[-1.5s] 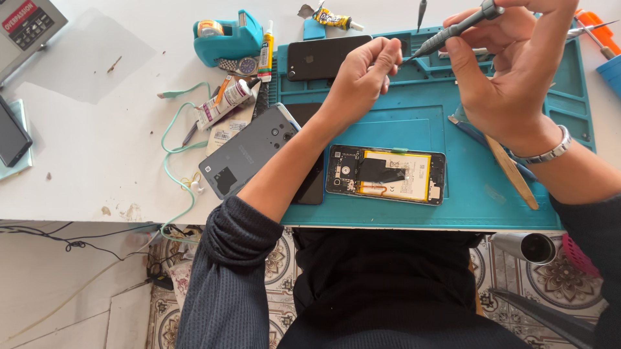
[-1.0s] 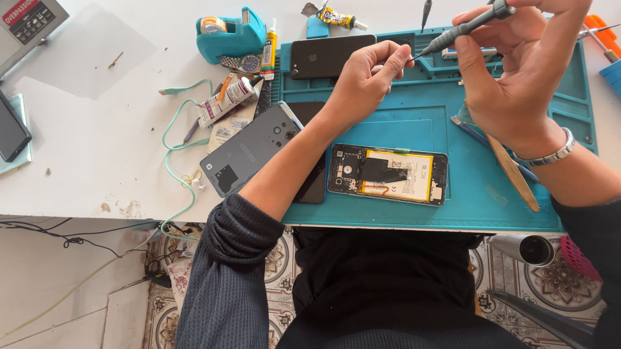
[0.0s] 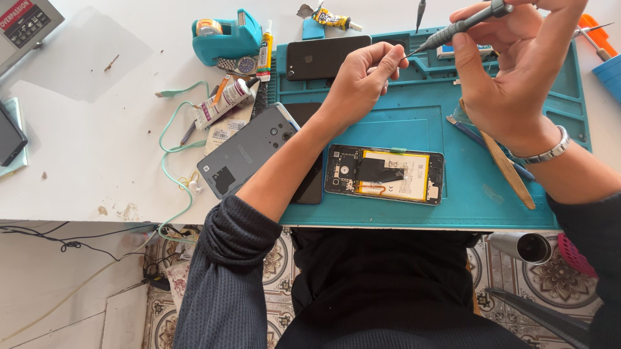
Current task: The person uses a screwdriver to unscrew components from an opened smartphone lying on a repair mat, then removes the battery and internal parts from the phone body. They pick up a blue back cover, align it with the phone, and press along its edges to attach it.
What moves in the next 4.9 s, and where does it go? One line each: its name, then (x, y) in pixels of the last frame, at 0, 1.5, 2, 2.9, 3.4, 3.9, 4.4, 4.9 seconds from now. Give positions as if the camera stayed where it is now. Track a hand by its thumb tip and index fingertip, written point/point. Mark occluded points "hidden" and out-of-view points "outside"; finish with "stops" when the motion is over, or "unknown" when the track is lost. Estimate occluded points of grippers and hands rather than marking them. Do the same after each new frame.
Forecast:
grey precision screwdriver: (457, 28) (357, 127) (350, 132) (344, 135) (344, 136) (351, 140) (444, 51) (454, 33)
left hand: (400, 50)/(404, 72) (378, 32)/(406, 59) (379, 33)/(406, 59) (393, 41)/(402, 61) (395, 45)/(403, 64) (407, 49)/(411, 62) (432, 118)/(432, 106) (450, 119)/(449, 112)
right hand: (460, 37)/(518, 2) (366, 134)/(375, 109) (361, 140)/(362, 118) (355, 164)/(344, 136) (360, 160)/(349, 134) (360, 156)/(364, 134) (441, 61)/(486, 22) (444, 48)/(491, 13)

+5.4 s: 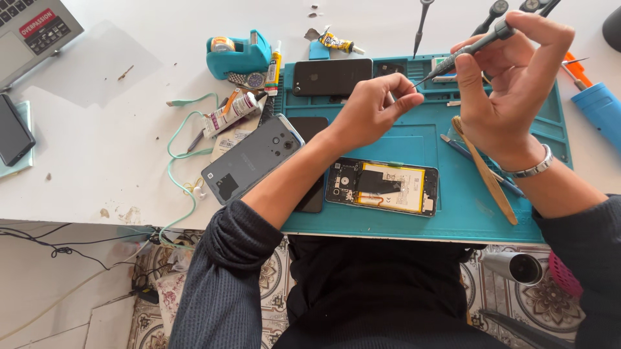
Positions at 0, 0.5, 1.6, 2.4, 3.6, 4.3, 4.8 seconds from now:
grey precision screwdriver: (462, 53) (453, 57) (451, 55) (356, 181) (333, 183) (340, 176) (341, 183)
left hand: (417, 101)/(406, 105) (399, 73)/(403, 89) (401, 73)/(402, 94) (382, 57)/(405, 90) stops
right hand: (463, 63)/(510, 33) (452, 64)/(494, 43) (450, 62)/(490, 50) (356, 194)/(362, 166) (350, 213)/(332, 188) (354, 205)/(337, 177) (351, 199)/(346, 176)

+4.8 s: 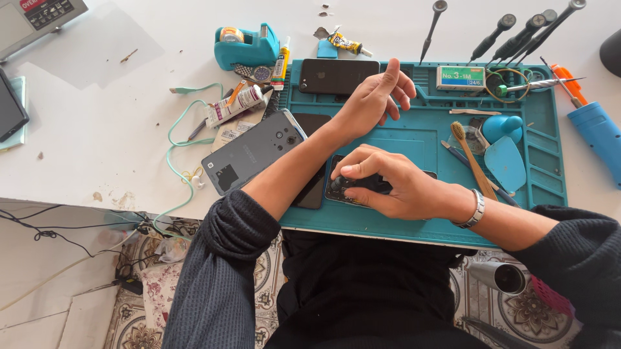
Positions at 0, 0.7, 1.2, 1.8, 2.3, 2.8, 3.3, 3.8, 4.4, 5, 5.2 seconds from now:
grey precision screwdriver: (342, 181) (450, 77) (434, 117) (421, 129) (413, 130) (412, 116) (433, 129) (434, 114) (415, 131) (414, 136) (413, 138)
blue phone back cover with grey inside: (254, 152) (254, 152) (254, 152) (254, 152) (250, 155) (330, 153) (308, 152) (263, 158) (314, 167) (394, 63) (395, 61)
clear phone case: hidden hidden hidden hidden (259, 147) (259, 147) (259, 147) (267, 160) (319, 172) (395, 60) (397, 58)
left hand: (390, 62)/(409, 97) (390, 64)/(406, 100) (394, 66)/(405, 99) (229, 120)/(188, 61) (232, 192)/(199, 145) (303, 197)/(318, 189) (277, 168)/(268, 162) (238, 170)/(224, 148) (281, 175)/(275, 159) (379, 92)/(376, 76) (380, 93)/(373, 80)
right hand: (350, 198)/(347, 175) (436, 81)/(428, 70) (392, 119)/(397, 102) (384, 140)/(384, 133) (387, 140)/(387, 132) (401, 132)/(384, 115) (383, 175)/(378, 131) (384, 139)/(396, 93) (384, 155)/(391, 100) (399, 139)/(412, 120) (391, 140)/(404, 112)

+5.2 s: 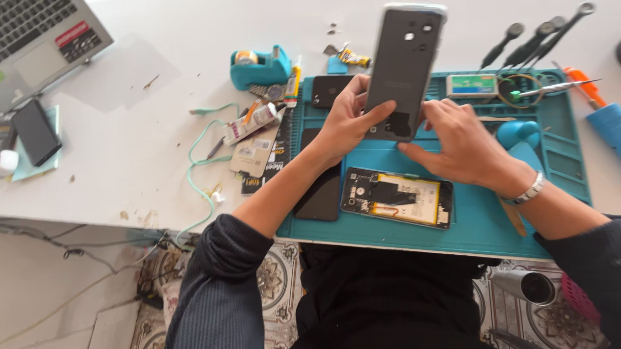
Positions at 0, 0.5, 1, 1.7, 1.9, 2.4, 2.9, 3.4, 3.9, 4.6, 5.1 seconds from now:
opened smartphone with exposed battery: (397, 198) (397, 198) (397, 198) (397, 198) (397, 198) (397, 198) (397, 198) (395, 190) (398, 183) (393, 199) (386, 181)
blue phone back cover with grey inside: (404, 73) (394, 78) (388, 72) (384, 84) (388, 76) (397, 65) (336, 71) (330, 77) (332, 78) stops
clear phone case: (406, 71) (399, 75) (394, 71) (387, 83) (392, 75) (400, 65) (336, 71) (329, 76) (332, 77) (335, 80) (336, 80)
left hand: (391, 105)/(383, 92) (399, 135)/(402, 97) (397, 128)/(397, 99) (378, 100)/(386, 93) (381, 98)/(387, 90) (392, 120)/(394, 92) (339, 66)/(359, 56) (285, 55)/(349, 51) (291, 54)/(352, 53) (296, 54)/(356, 56) (306, 53)/(357, 59)
right hand: (404, 150)/(415, 121) (425, 105)/(428, 112) (415, 121)/(420, 113) (408, 134)/(415, 122) (419, 119)/(421, 110) (417, 125)/(426, 107) (402, 224)/(385, 161) (411, 212)/(385, 171) (413, 201)/(399, 177) (403, 229)/(379, 183) (406, 194)/(402, 179)

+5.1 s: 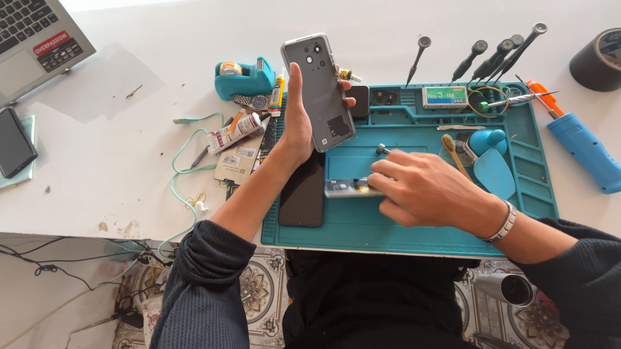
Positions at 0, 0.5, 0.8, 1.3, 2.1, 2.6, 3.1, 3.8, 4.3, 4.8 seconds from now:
opened smartphone with exposed battery: (369, 187) (366, 184) (385, 142) (420, 142) (413, 131) (403, 133) (390, 140) (383, 144) (382, 149) (356, 150)
blue phone back cover with grey inside: (318, 92) (321, 93) (321, 94) (353, 119) (355, 126) (362, 132) (361, 139) (367, 145) (370, 149) (345, 149)
clear phone case: (318, 91) (321, 92) (321, 93) (353, 118) (355, 125) hidden hidden hidden hidden hidden
left hand: (290, 65)/(338, 71) (301, 67)/(339, 72) (298, 65)/(344, 75) (332, 87)/(374, 101) (340, 95)/(378, 120) (350, 98)/(387, 116) (356, 101)/(378, 125) (367, 115)/(375, 122) (374, 130)/(377, 115) (368, 129)/(375, 132)
right hand: (388, 200)/(384, 186) (374, 194)/(379, 182) (391, 154)/(398, 144) (427, 114)/(413, 147) (439, 99)/(386, 115) (429, 101)/(396, 118) (416, 113)/(391, 138) (396, 129)/(379, 155) (387, 140)/(377, 152) (365, 175)/(366, 131)

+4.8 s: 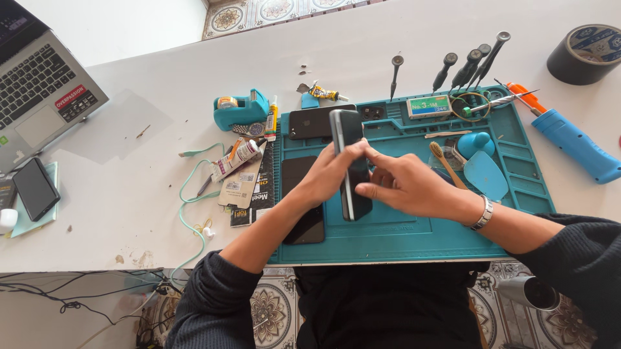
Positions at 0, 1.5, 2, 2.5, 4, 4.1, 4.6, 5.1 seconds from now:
opened smartphone with exposed battery: (352, 165) (373, 126) (378, 125) (377, 124) (352, 141) (353, 144) (345, 122) (363, 114)
blue phone back cover with grey inside: (341, 165) (347, 149) (346, 149) (345, 148) (342, 146) (344, 152) hidden hidden
left hand: (360, 144)/(368, 146) (317, 114)/(356, 119) (313, 116)/(349, 111) (310, 120)/(345, 110) (336, 127)/(347, 100) (347, 133)/(348, 104) (313, 109)/(325, 81) (300, 102)/(333, 102)
right hand: (362, 188)/(359, 145) (389, 144)/(376, 142) (384, 146)/(377, 142) (384, 148)/(380, 141) (359, 186)/(369, 129) (354, 196)/(364, 132) (397, 128)/(378, 143) (416, 110)/(406, 124)

